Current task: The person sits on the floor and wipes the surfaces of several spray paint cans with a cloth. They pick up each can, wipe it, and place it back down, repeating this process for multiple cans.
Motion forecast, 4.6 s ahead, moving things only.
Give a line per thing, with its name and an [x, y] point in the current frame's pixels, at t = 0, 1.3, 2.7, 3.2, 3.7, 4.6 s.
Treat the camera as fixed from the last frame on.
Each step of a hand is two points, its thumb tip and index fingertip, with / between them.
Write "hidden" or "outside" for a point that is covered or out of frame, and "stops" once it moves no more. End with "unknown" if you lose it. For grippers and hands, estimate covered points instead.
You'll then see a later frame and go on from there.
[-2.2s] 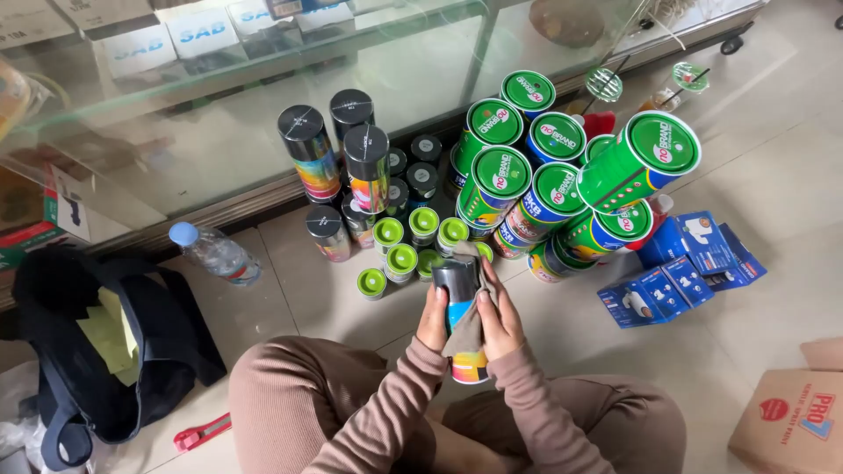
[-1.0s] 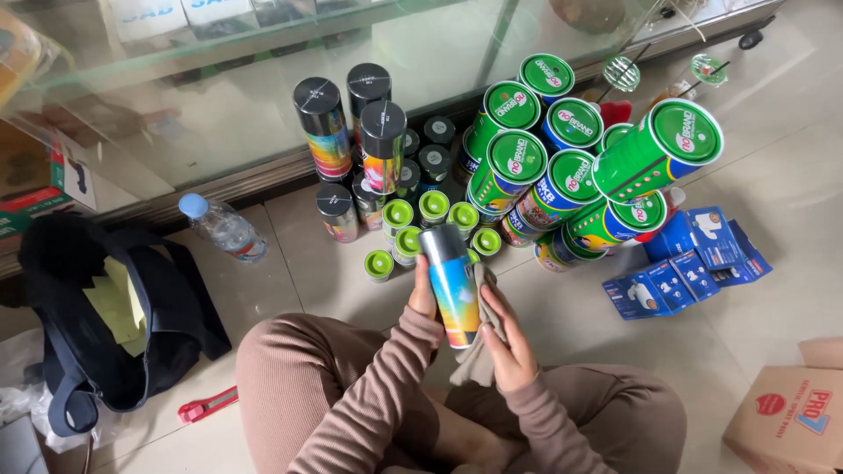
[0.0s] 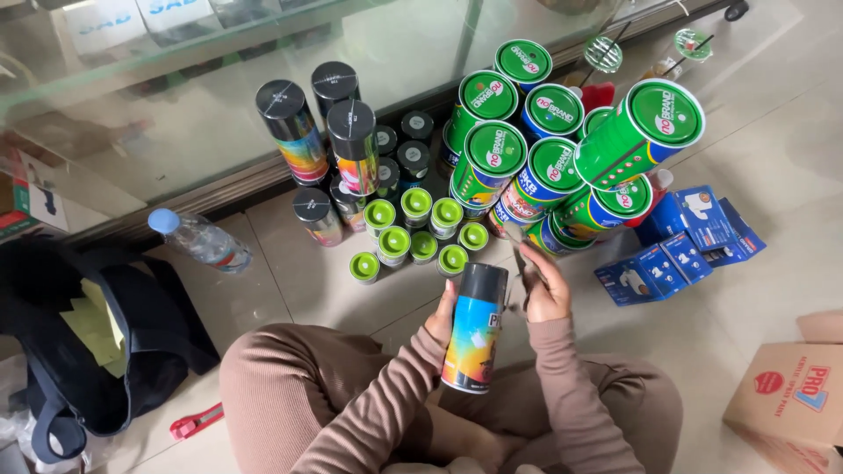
colorful spray paint can with black cap: [474, 328] [462, 313] [440, 291] [453, 296] [488, 310] [479, 296]
gray-beige cloth: [519, 261] [457, 289] [492, 313] [499, 315] [497, 288] [484, 340]
left hand: [477, 269]/[508, 307] [441, 280]/[476, 286] [399, 264]/[449, 268] [437, 260]/[468, 277] [521, 331]/[498, 284] [461, 276]/[472, 262]
right hand: [528, 270]/[521, 248] [463, 321]/[448, 306] [500, 332]/[481, 323] [501, 335]/[492, 329] [503, 324]/[488, 297] [501, 301]/[510, 262]

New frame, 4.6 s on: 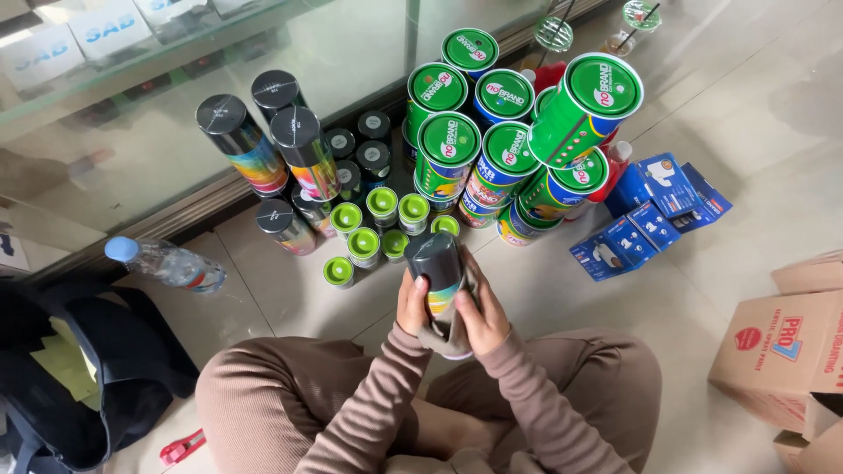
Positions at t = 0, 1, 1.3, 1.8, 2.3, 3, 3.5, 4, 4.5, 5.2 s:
colorful spray paint can with black cap: [441, 287] [467, 282] [447, 280] [456, 300] [448, 303] hidden hidden hidden hidden hidden
colorful spray paint can with black cap: [306, 154] [306, 154] [306, 154] [306, 154] [302, 148] [419, 286] [412, 312] [441, 300] [440, 268] [452, 286]
gray-beige cloth: [449, 330] [498, 297] [484, 303] [511, 275] [484, 281] [408, 233] [362, 286] [418, 247] [400, 304] [426, 316]
left hand: [423, 271]/[435, 255] [498, 297]/[452, 249] [471, 299]/[440, 252] [474, 325]/[448, 269] [345, 154]/[265, 141] [401, 264]/[382, 229] [433, 287]/[393, 240] [437, 284]/[424, 243] [430, 260]/[438, 246] [427, 273]/[434, 250]
right hand: [462, 290]/[467, 250] [485, 277]/[491, 262] [484, 290]/[498, 290] [519, 268]/[527, 266] [492, 277]/[495, 267] [416, 235]/[398, 202] [353, 293]/[350, 279] [432, 263]/[417, 258] [413, 334]/[394, 318] [441, 339]/[426, 328]

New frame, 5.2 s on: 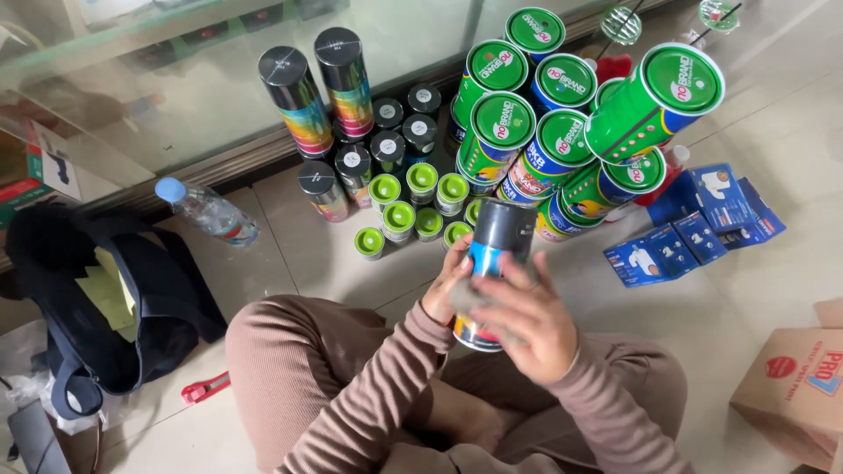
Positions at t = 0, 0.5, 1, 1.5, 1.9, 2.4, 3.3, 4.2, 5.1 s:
colorful spray paint can with black cap: [493, 275] [483, 282] [499, 298] [494, 303] [461, 249] [475, 251] [478, 254] [504, 303] [500, 281]
gray-beige cloth: [470, 300] [467, 310] [494, 282] [539, 238] [454, 301] [461, 302] [513, 292] [535, 242] [481, 323]
left hand: [469, 259]/[477, 237] [460, 260]/[495, 260] [481, 288]/[478, 246] [472, 277]/[510, 264] [446, 237]/[477, 235] [450, 237]/[493, 247] [466, 237]/[509, 257] [532, 334]/[493, 281] [468, 257]/[487, 240]
right hand: [483, 326]/[469, 313] [482, 341]/[463, 331] [479, 316]/[474, 287] [533, 224]/[519, 201] [458, 345]/[438, 312] [475, 335]/[452, 322] [497, 330]/[485, 308] [499, 246]/[505, 221] [488, 361]/[470, 335]

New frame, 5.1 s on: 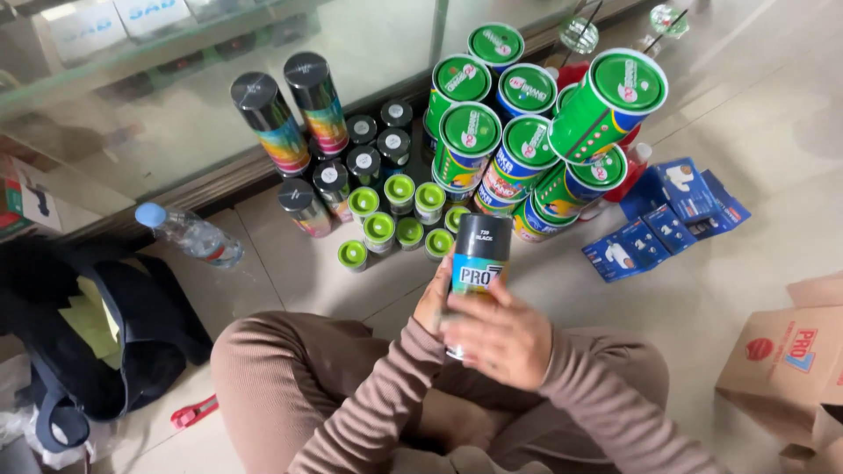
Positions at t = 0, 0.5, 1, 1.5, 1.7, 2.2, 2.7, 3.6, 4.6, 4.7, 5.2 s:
colorful spray paint can with black cap: hidden hidden [472, 292] [493, 254] [495, 253] [480, 246] stops
colorful spray paint can with black cap: [476, 280] [495, 277] [521, 254] [526, 246] stops
colorful spray paint can with black cap: [271, 125] [271, 125] [271, 125] [271, 125] [271, 125] [271, 125] [268, 117] [436, 243] [457, 267] [459, 278] [462, 277]
gray-beige cloth: [456, 320] [542, 238] [536, 248] [527, 242] [525, 241] [477, 193] [317, 149] [445, 211] [482, 234] [480, 236] [493, 246]
left hand: [444, 260]/[463, 243] [510, 308]/[488, 232] [477, 314]/[479, 265] [496, 273]/[495, 228] [498, 275]/[493, 226] [445, 198]/[424, 150] [304, 135]/[234, 106] [463, 259]/[421, 211] [422, 250]/[443, 225] [435, 250]/[442, 222] [451, 273]/[439, 251]
right hand: [464, 356]/[445, 332] [530, 257]/[500, 207] [509, 262]/[520, 222] [511, 249]/[518, 225] [517, 242]/[517, 220] [479, 199]/[473, 181] [313, 149]/[301, 136] [437, 224]/[424, 201] [449, 269]/[480, 217] [445, 270]/[479, 207] [470, 243]/[472, 214]

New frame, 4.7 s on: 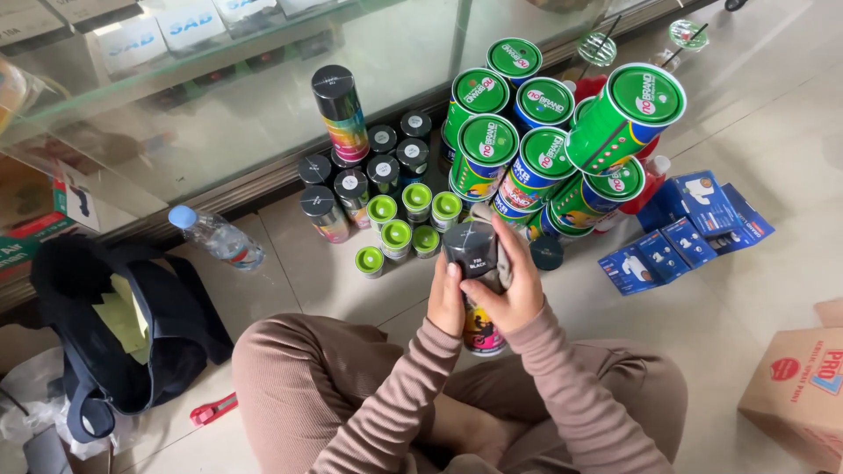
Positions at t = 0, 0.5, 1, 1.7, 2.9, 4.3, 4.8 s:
colorful spray paint can with black cap: [477, 287] [479, 286] [483, 302] [485, 304] [467, 284] [465, 301] [441, 293]
gray-beige cloth: [498, 246] [511, 256] [512, 246] [526, 260] [493, 257] [483, 260] [500, 311]
left hand: [453, 259]/[460, 232] [467, 282]/[456, 260] [456, 284]/[471, 271] [468, 271]/[484, 258] [444, 251]/[471, 248] [470, 265]/[475, 264] [407, 256]/[444, 274]
right hand: [463, 279]/[497, 217] [488, 253]/[491, 224] [510, 247]/[499, 222] [505, 255]/[498, 234] [495, 273]/[494, 237] [481, 273]/[481, 238] [503, 318]/[490, 301]

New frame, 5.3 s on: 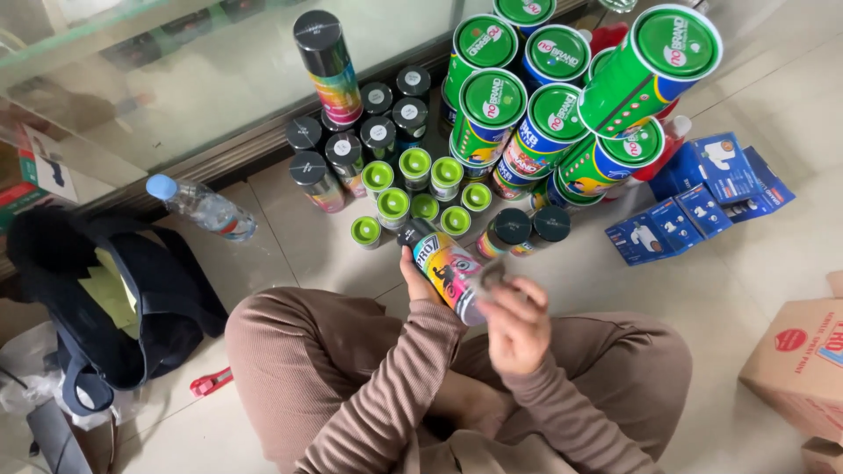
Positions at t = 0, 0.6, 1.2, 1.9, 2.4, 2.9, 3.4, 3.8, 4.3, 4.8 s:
colorful spray paint can with black cap: [445, 273] [473, 278] [496, 331] [504, 302] [509, 300] [517, 294] [487, 255] [507, 288] [504, 280] [498, 276]
gray-beige cloth: [490, 278] [465, 279] [512, 257] [518, 237] [500, 250] [557, 249] [480, 283] [535, 268] [525, 319] [560, 288]
left hand: [408, 237]/[451, 247] [447, 239]/[493, 247] [494, 267]/[519, 297] [522, 335]/[503, 275] [535, 345]/[496, 269] [505, 296]/[539, 301] [470, 244]/[488, 235] [482, 265]/[517, 278] [512, 306]/[484, 243] [504, 300]/[474, 253]
right hand: [491, 308]/[479, 301] [473, 331]/[461, 297] [526, 274]/[497, 243] [520, 236]/[516, 222] [490, 276]/[495, 266] [544, 232]/[529, 216] [483, 327]/[463, 307] [538, 308]/[526, 280] [514, 278]/[502, 278] [551, 291]/[546, 277]

